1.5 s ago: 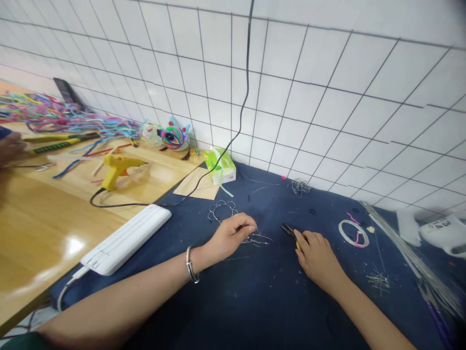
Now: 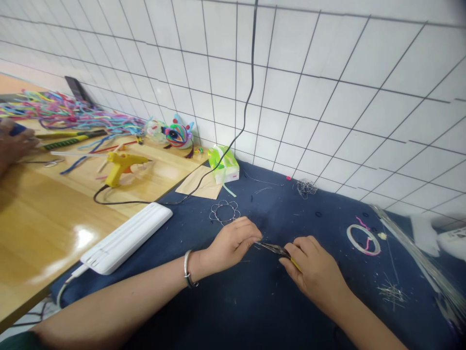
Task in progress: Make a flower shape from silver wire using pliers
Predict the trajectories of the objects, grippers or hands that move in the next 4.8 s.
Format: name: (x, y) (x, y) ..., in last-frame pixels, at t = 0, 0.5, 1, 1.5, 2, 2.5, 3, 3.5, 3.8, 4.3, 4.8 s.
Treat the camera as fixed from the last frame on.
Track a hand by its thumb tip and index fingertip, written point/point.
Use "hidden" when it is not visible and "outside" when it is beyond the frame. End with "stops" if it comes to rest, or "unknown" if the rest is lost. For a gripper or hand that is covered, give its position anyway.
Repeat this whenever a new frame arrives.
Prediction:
partly formed silver wire flower: (257, 244) (256, 249) (255, 249) (253, 257) (255, 254) (254, 253) (254, 253) (254, 254) (255, 254) (255, 254) (257, 248)
left hand: (257, 239)/(263, 241) (259, 236)/(262, 238) (261, 240)/(262, 246) (260, 244)/(259, 248) (260, 241)/(268, 238) (259, 241)/(269, 234) (259, 242)/(269, 236) (260, 241)/(269, 236) (260, 242)/(270, 236) (260, 241)/(269, 236) (257, 237)/(268, 230)
right hand: (286, 259)/(285, 250) (287, 258)/(283, 252) (286, 256)/(282, 257) (285, 255)/(280, 261) (285, 255)/(281, 262) (285, 255)/(281, 262) (285, 256)/(281, 264) (284, 256)/(280, 263) (285, 256)/(280, 264) (285, 256)/(282, 267) (287, 251)/(284, 248)

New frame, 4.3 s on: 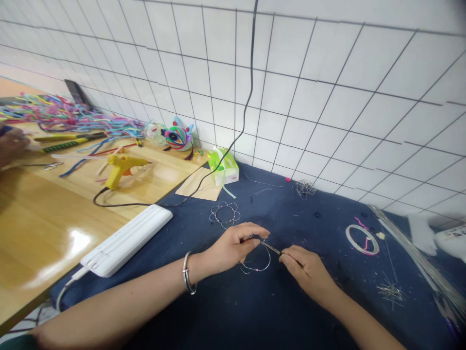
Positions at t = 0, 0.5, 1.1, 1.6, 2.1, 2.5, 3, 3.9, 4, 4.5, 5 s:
yellow-handled pliers: (285, 255) (288, 248) (286, 252) (293, 248) (293, 248) (293, 248) (293, 248) (293, 248) (293, 248) (288, 244) (284, 255)
partly formed silver wire flower: (256, 255) (258, 248) (260, 255) (259, 259) (264, 255) (265, 254) (265, 256) (267, 257) (265, 256) (255, 243) (255, 253)
left hand: (260, 242)/(270, 236) (258, 238)/(268, 230) (260, 245)/(267, 236) (260, 243)/(261, 244) (260, 247)/(264, 248) (259, 247)/(267, 251) (262, 254)/(265, 258) (263, 257)/(267, 260) (262, 249)/(265, 253) (250, 226)/(253, 232) (256, 237)/(258, 244)
right hand: (285, 256)/(282, 267) (287, 251)/(284, 248) (283, 256)/(280, 249) (273, 258)/(264, 255) (278, 262)/(267, 255) (278, 261)/(268, 255) (273, 261)/(267, 258) (277, 257)/(271, 264) (273, 256)/(270, 253) (290, 249)/(288, 238) (286, 259)/(284, 262)

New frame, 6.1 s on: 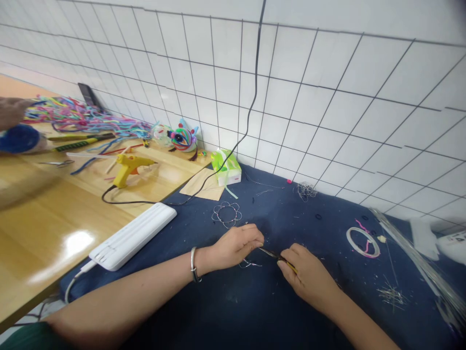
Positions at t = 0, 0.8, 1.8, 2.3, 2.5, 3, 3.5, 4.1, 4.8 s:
partly formed silver wire flower: (253, 255) (252, 255) (252, 255) (252, 258) (256, 253) (255, 248) (255, 247) (255, 244) (255, 243)
left hand: (260, 242)/(262, 248) (259, 240)/(262, 245) (259, 239)/(262, 245) (261, 239)/(261, 244) (263, 237)/(264, 236) (264, 239)/(261, 244) (264, 237)/(261, 242) (262, 239)/(261, 243) (261, 239)/(259, 247)

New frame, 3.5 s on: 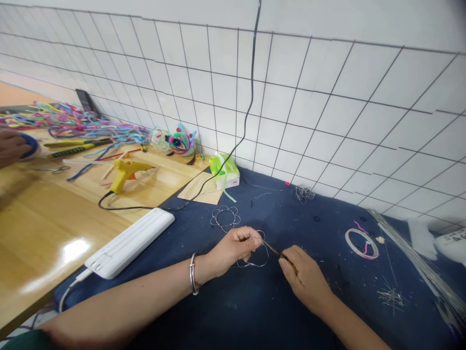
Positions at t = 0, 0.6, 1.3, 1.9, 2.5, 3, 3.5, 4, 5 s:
yellow-handled pliers: (282, 257) (283, 258) (282, 257) (281, 259) (282, 259) (282, 258) (291, 245) (293, 250) (293, 250)
partly formed silver wire flower: (253, 251) (253, 248) (253, 247) (253, 248) (253, 248) (253, 247) (257, 248) (263, 260) (265, 269)
left hand: (262, 241)/(259, 246) (260, 243)/(259, 247) (259, 243)/(257, 251) (258, 245)/(257, 252) (259, 245)/(259, 251) (258, 246)/(258, 252) (254, 250)/(262, 249) (265, 260)/(266, 263) (263, 256)/(264, 255)
right hand: (283, 260)/(284, 267) (284, 261)/(283, 266) (283, 261)/(283, 269) (282, 263)/(285, 273) (283, 262)/(281, 269) (283, 261)/(281, 269) (290, 250)/(288, 243) (275, 261)/(272, 254) (281, 262)/(277, 260)

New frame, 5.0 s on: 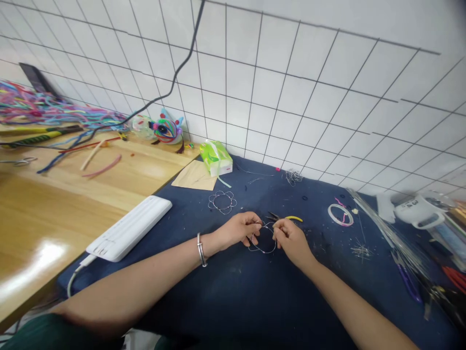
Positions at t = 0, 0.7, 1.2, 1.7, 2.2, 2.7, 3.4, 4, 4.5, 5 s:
partly formed silver wire flower: (264, 237) (257, 222) (257, 207) (256, 206) (253, 208) (255, 206) (256, 209) (254, 209) stops
left hand: (262, 227)/(262, 227) (248, 213)/(251, 215) (250, 200)/(253, 195) (254, 215)/(256, 202) (246, 215)/(253, 200) (244, 211)/(245, 209) (240, 198)/(243, 192) (244, 205)/(245, 206) (233, 189)/(234, 191) (222, 180)/(224, 181)
right hand: (277, 231)/(274, 230) (273, 214)/(270, 217) (269, 199)/(267, 200) (268, 210)/(264, 201) (266, 209)/(263, 205) (266, 207)/(268, 206) (268, 207)/(265, 199) (264, 207)/(262, 201) (239, 218)/(240, 221) (240, 219)/(239, 220)

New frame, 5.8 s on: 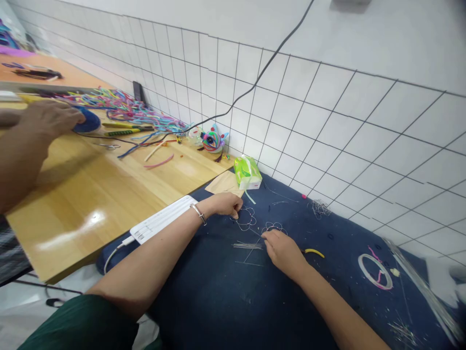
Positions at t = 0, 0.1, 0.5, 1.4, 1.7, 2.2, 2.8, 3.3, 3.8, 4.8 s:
partly formed silver wire flower: (274, 230) (274, 230) (274, 230) (277, 241) (282, 238) (283, 242) (278, 252) (276, 257) (276, 260) (277, 244)
short straight silver wire piece: (256, 233) (271, 231) (294, 232) (298, 233) (299, 233) (296, 234) (290, 241) (290, 244) (290, 243) (285, 224)
left hand: (236, 217)/(237, 213) (236, 219)/(236, 214) (247, 212)/(242, 212) (288, 236)/(286, 232) (291, 231)/(291, 230) (289, 230)/(292, 231) (290, 239)/(289, 242) (290, 246)/(291, 249) (291, 250)/(290, 252) (286, 230)/(284, 232)
right hand: (269, 242)/(262, 238) (280, 239)/(276, 240) (301, 238)/(300, 243) (307, 239)/(303, 240) (308, 239)/(303, 237) (306, 240)/(300, 239) (302, 242)/(295, 240) (301, 244)/(293, 243) (300, 244)/(292, 240) (305, 252)/(301, 242)

